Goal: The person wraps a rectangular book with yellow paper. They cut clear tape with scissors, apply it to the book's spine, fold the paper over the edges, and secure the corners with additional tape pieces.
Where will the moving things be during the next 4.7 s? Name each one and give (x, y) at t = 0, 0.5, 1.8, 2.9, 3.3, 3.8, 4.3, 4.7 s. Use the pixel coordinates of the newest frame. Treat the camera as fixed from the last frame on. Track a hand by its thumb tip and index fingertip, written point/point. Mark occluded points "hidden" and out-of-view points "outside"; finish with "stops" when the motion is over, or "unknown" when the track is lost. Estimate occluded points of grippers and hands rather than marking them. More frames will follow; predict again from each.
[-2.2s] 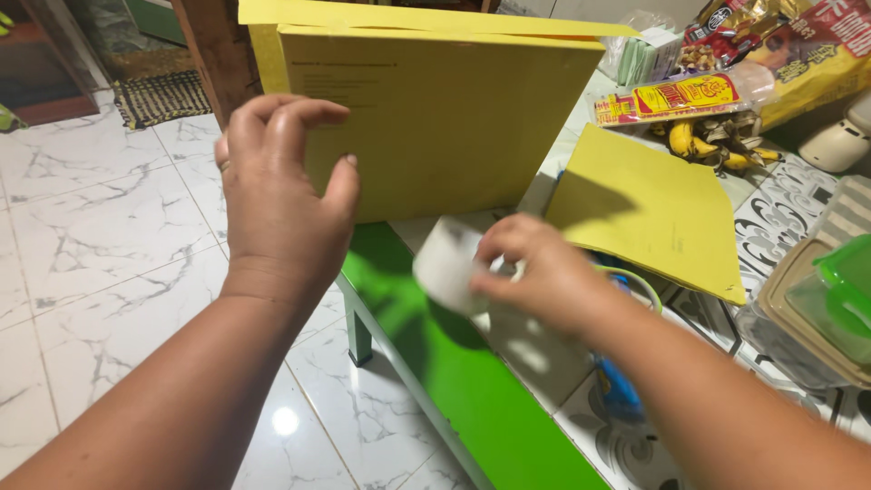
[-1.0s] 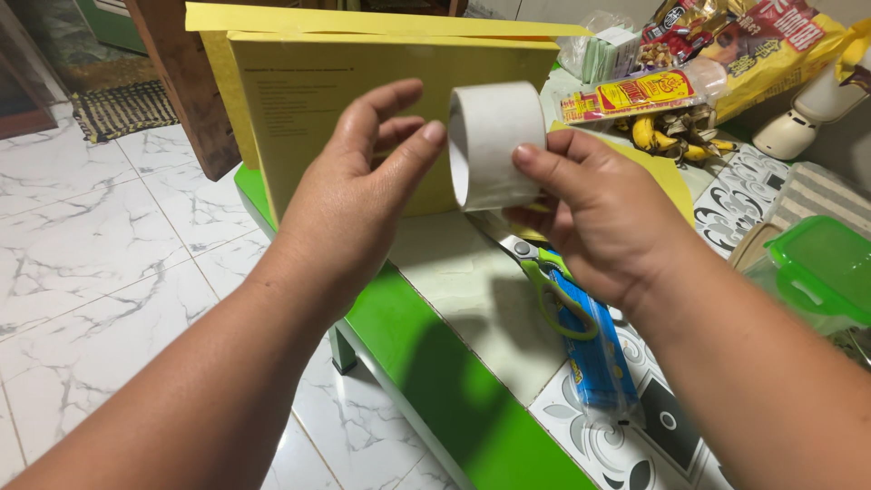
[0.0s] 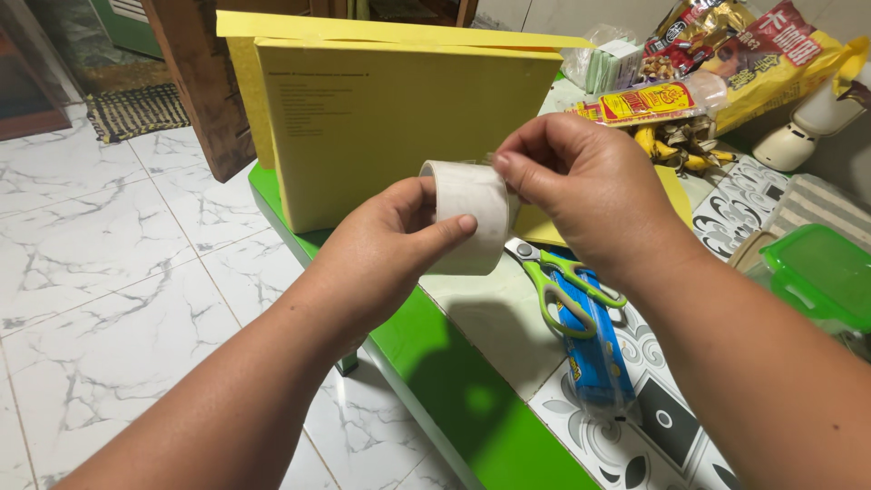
roll of clear tape: (465, 218) (460, 225) (408, 276) (372, 276) stops
green-handled scissors: (536, 260) (536, 260) (530, 254) (521, 240) (519, 238) (515, 234) stops
left hand: (467, 220)/(471, 199) (457, 191)/(446, 205) (419, 208)/(418, 217) (384, 206)/(388, 216) (383, 205)/(391, 218) (390, 200)/(396, 212) stops
right hand: (501, 166)/(499, 162) (505, 142)/(497, 162) (556, 294)/(581, 263) (559, 278)/(571, 241) (556, 276)/(567, 250) (560, 269)/(564, 244) stops

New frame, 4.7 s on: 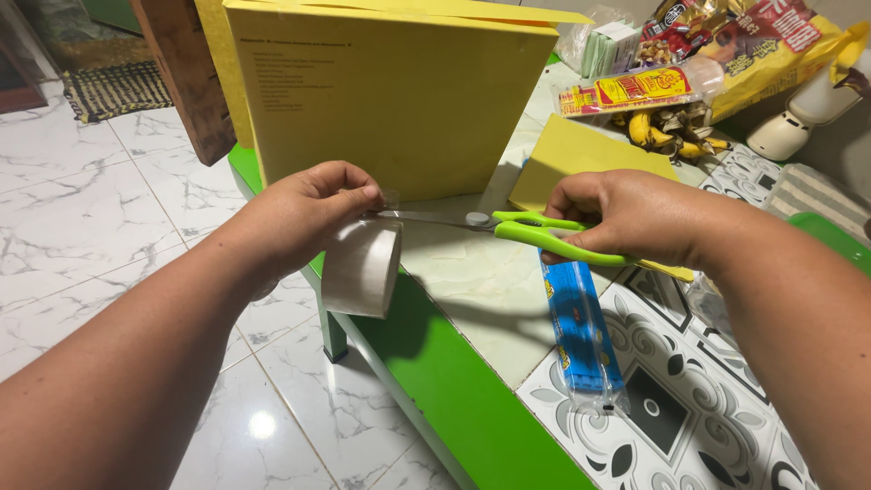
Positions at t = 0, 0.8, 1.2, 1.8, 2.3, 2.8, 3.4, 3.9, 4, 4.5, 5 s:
roll of clear tape: (362, 268) (358, 264) (361, 240) (406, 222) (425, 208) (424, 207) (423, 210) (421, 204) stops
green-handled scissors: (498, 225) (502, 232) (527, 251) (508, 264) stops
small piece of clear tape: hidden (381, 191) (371, 167) (447, 130) (475, 92) (525, 34) (528, 42) (530, 45) (532, 46) (526, 51) (522, 46)
left hand: (376, 192)/(384, 206) (366, 183)/(377, 195) (347, 157)/(360, 170) (421, 139)/(432, 142) (445, 117)/(455, 108) (478, 96)/(450, 19) (472, 100)/(437, 34) stops
right hand: (550, 259)/(553, 229) (546, 272)/(557, 241) (544, 276)/(571, 261) (477, 116)/(469, 126) (497, 78)/(491, 82) outside/(536, 18) (539, 42)/(558, 73) (534, 40)/(537, 62) (541, 35)/(540, 61) (535, 34)/(531, 42) (519, 38)/(517, 37)

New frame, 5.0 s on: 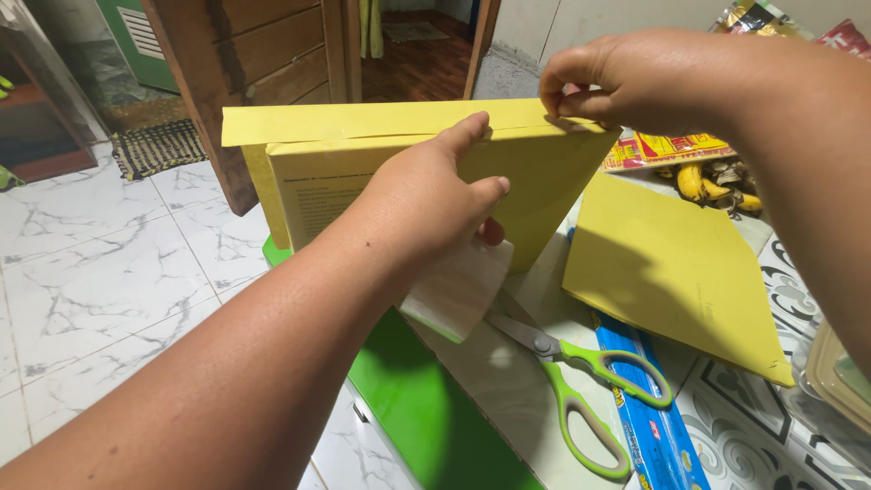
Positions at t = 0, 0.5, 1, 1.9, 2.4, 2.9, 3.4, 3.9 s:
roll of clear tape: (456, 287) (455, 288) (458, 287) (432, 284) (400, 262) (483, 290) (521, 339) (619, 297)
left hand: (506, 187)/(480, 115) (503, 190)/(478, 119) (505, 189)/(481, 120) (442, 183)/(405, 110) (348, 149)/(342, 120) (357, 212)/(313, 175) (358, 219)/(274, 139) (370, 227)/(305, 165)
right hand: (559, 113)/(556, 109) (557, 130)/(558, 115) (542, 120)/(577, 109) (555, 127)/(527, 104) (498, 184)/(479, 171) (479, 289)/(478, 206) (535, 344)/(505, 287) (597, 305)/(575, 280)

